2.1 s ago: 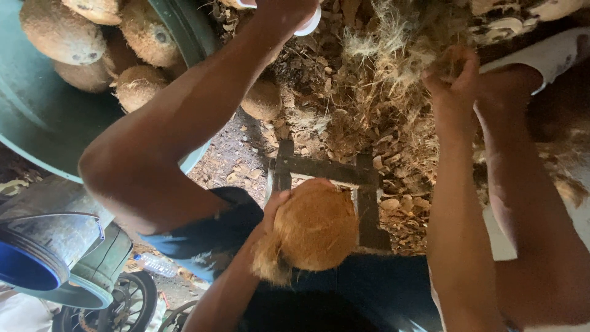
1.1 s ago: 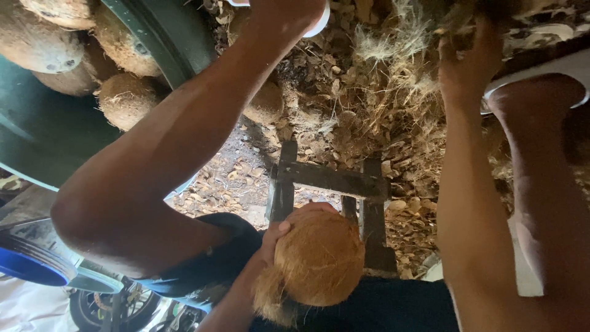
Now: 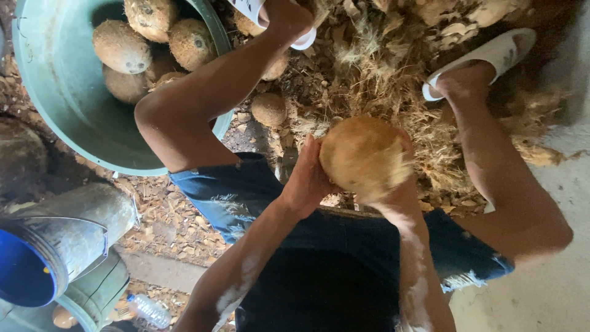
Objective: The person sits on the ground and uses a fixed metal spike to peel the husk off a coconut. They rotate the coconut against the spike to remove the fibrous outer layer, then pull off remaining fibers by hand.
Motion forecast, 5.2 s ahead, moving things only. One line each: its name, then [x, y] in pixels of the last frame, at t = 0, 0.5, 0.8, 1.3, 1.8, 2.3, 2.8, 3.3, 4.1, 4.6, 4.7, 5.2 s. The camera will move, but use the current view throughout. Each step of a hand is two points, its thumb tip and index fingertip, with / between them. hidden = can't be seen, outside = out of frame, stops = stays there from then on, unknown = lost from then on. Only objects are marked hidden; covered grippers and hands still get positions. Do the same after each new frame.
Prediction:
brown coconut: [365, 155] [370, 180] [347, 193] [348, 185] [344, 186] [347, 185] [345, 188] [350, 184] stops
left hand: [310, 135]/[348, 128] [307, 144]/[348, 149] [320, 151]/[356, 156] [336, 155]/[355, 145] [336, 156]/[354, 149] [339, 157]/[353, 143] [339, 155]/[359, 150] [338, 154]/[355, 147] [343, 155]/[354, 140] [343, 154]/[354, 142] [338, 155]/[355, 142] [341, 148]/[358, 137]
right hand: [361, 205]/[397, 145] [378, 208]/[402, 151] [348, 238]/[361, 157] [351, 226]/[352, 174] [345, 210]/[339, 202] [353, 193]/[352, 192] [344, 214]/[333, 192] [345, 219]/[337, 200] [367, 186]/[358, 185] [381, 178]/[369, 181] [380, 185]/[368, 183] [349, 208]/[341, 197]

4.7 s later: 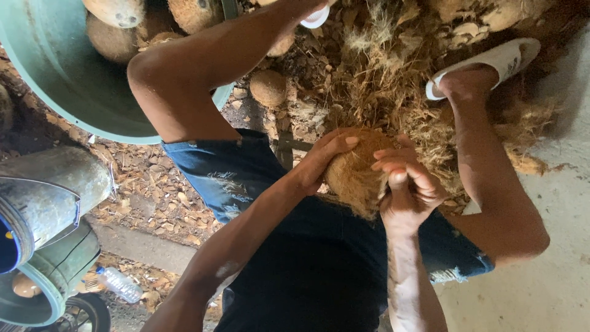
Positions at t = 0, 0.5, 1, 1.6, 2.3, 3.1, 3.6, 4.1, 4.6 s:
brown coconut: [361, 166] [361, 168] [361, 169] [363, 169] [344, 150] [342, 139] [343, 122] [343, 102] [341, 102]
tuft of coconut fibers: hidden [391, 191] [389, 189] [420, 189] [448, 161] [454, 110] [457, 48] [440, 11] [430, 14]
left hand: [354, 140]/[367, 129] [356, 134]/[369, 125] [358, 139]/[367, 131] [353, 137]/[371, 143] [328, 120]/[347, 117] [327, 109]/[345, 111] [325, 94]/[347, 104] [325, 79]/[343, 92] [322, 79]/[339, 92]
right hand: [401, 174]/[383, 172] [368, 195]/[358, 183] [382, 184]/[368, 180] [440, 180]/[410, 184] [467, 152]/[439, 149] [453, 109]/[471, 97] [446, 47]/[459, 45] [436, 21]/[444, 8] [420, 30]/[433, 16]

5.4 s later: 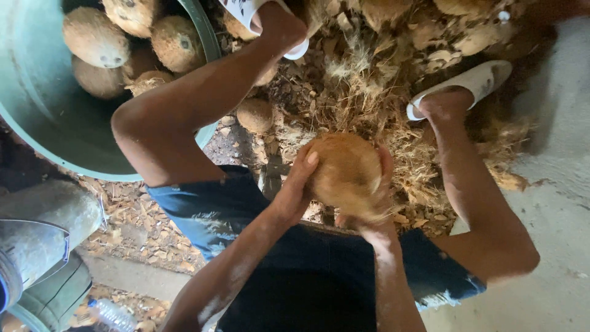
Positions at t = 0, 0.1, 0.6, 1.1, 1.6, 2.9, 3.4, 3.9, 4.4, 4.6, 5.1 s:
brown coconut: [344, 170] [355, 170] [351, 222] [323, 200] [322, 193] [323, 191] [323, 191] [320, 190] [319, 189] [320, 187] [320, 183]
tuft of coconut fibers: hidden hidden hidden hidden [349, 177] [353, 180] [363, 185] [375, 177] [416, 168] [423, 161] [417, 136]
left hand: [315, 151]/[319, 136] [311, 160]/[325, 143] [298, 166]/[343, 177] [302, 170]/[328, 170] [302, 165]/[325, 159] [300, 164]/[323, 159] [299, 166]/[324, 160] [298, 164]/[325, 159] [294, 161]/[321, 158] [294, 162]/[321, 159] [298, 154]/[322, 154]
right hand: [331, 225]/[361, 169] [347, 211]/[361, 184] [371, 264]/[363, 173] [350, 224]/[356, 177] [344, 181]/[350, 168] [340, 186]/[348, 171] [358, 181]/[357, 174] [381, 177]/[377, 169] [419, 174]/[427, 169] [427, 164]/[435, 154] [417, 135]/[423, 131]

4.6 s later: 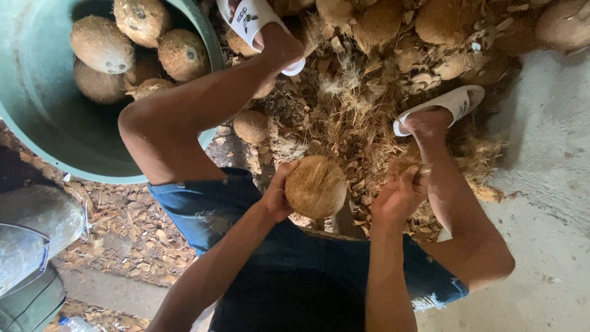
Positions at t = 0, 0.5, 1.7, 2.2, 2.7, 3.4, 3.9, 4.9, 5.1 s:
brown coconut: [315, 186] [316, 182] [313, 163] [312, 168] [310, 174] [339, 194] [347, 248] [326, 210] [328, 209]
tuft of coconut fibers: [409, 164] [403, 143] [384, 114] [381, 106] hidden hidden hidden hidden hidden
left hand: [293, 161]/[316, 161] [296, 154]/[318, 156] [296, 136]/[312, 146] [294, 144]/[304, 148] [289, 147]/[311, 156] [313, 193]/[312, 156] [313, 181]/[357, 199] [307, 200]/[312, 167] [313, 198]/[312, 161]
right hand: [413, 167]/[420, 159] [404, 142]/[409, 138] [379, 120]/[389, 114] [372, 117]/[388, 111] [362, 119]/[353, 122] [326, 221]/[370, 172] [371, 295]/[358, 189] [370, 235]/[382, 220] [375, 228]/[376, 216]

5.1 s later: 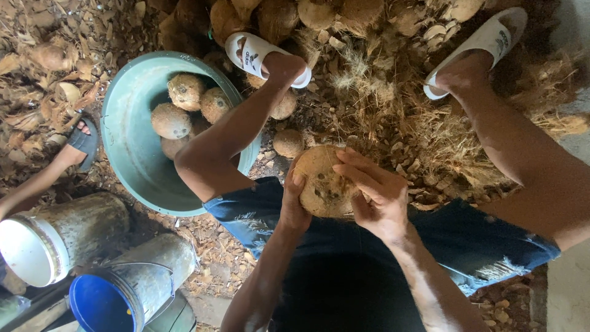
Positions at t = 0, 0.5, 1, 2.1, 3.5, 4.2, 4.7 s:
brown coconut: [327, 182] [328, 179] [326, 176] [326, 186] [308, 174] [312, 167] [306, 156]
tuft of coconut fibers: hidden [354, 160] [351, 169] [379, 126] [411, 107] [409, 78] [399, 71]
left hand: [300, 173]/[305, 145] [303, 178]/[304, 149] [297, 173]/[303, 146] [290, 179]/[312, 157] [268, 159]/[304, 147] [280, 148]/[307, 143] [280, 143]/[306, 136]
right hand: [356, 182]/[334, 165] [355, 166]/[350, 154] [340, 182]/[341, 151] [374, 141]/[360, 147] [409, 112]/[399, 121] [408, 86]/[408, 81] [395, 85]/[397, 82]

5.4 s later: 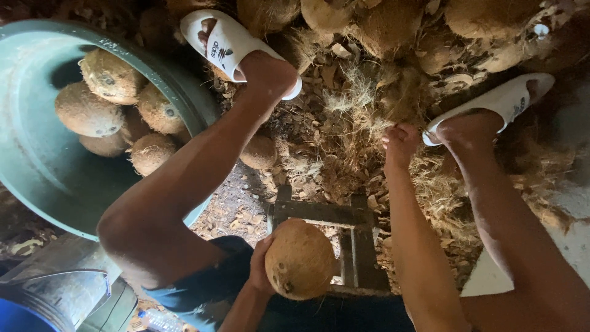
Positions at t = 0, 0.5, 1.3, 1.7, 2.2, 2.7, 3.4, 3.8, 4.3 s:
brown coconut: [300, 261] [299, 275] outside [312, 331] [312, 297] [313, 292] [313, 302] [315, 301] [312, 313]
small wisp of coconut fibers: hidden hidden hidden hidden hidden [353, 309] [386, 278] [387, 265] [427, 253]
left hand: [269, 233]/[297, 220] [261, 242]/[297, 235] [248, 312]/[305, 287] [286, 295]/[319, 268] [283, 284]/[316, 256] [286, 278]/[317, 253] [283, 287]/[312, 259] [282, 282]/[318, 261] [287, 287]/[318, 272]
right hand: [392, 129]/[400, 126] [362, 206]/[357, 196] outside/[373, 300] outside/[335, 324] outside/[322, 321] [342, 306]/[338, 309] [404, 280]/[393, 270] [402, 263]/[390, 260] [438, 249]/[427, 254]

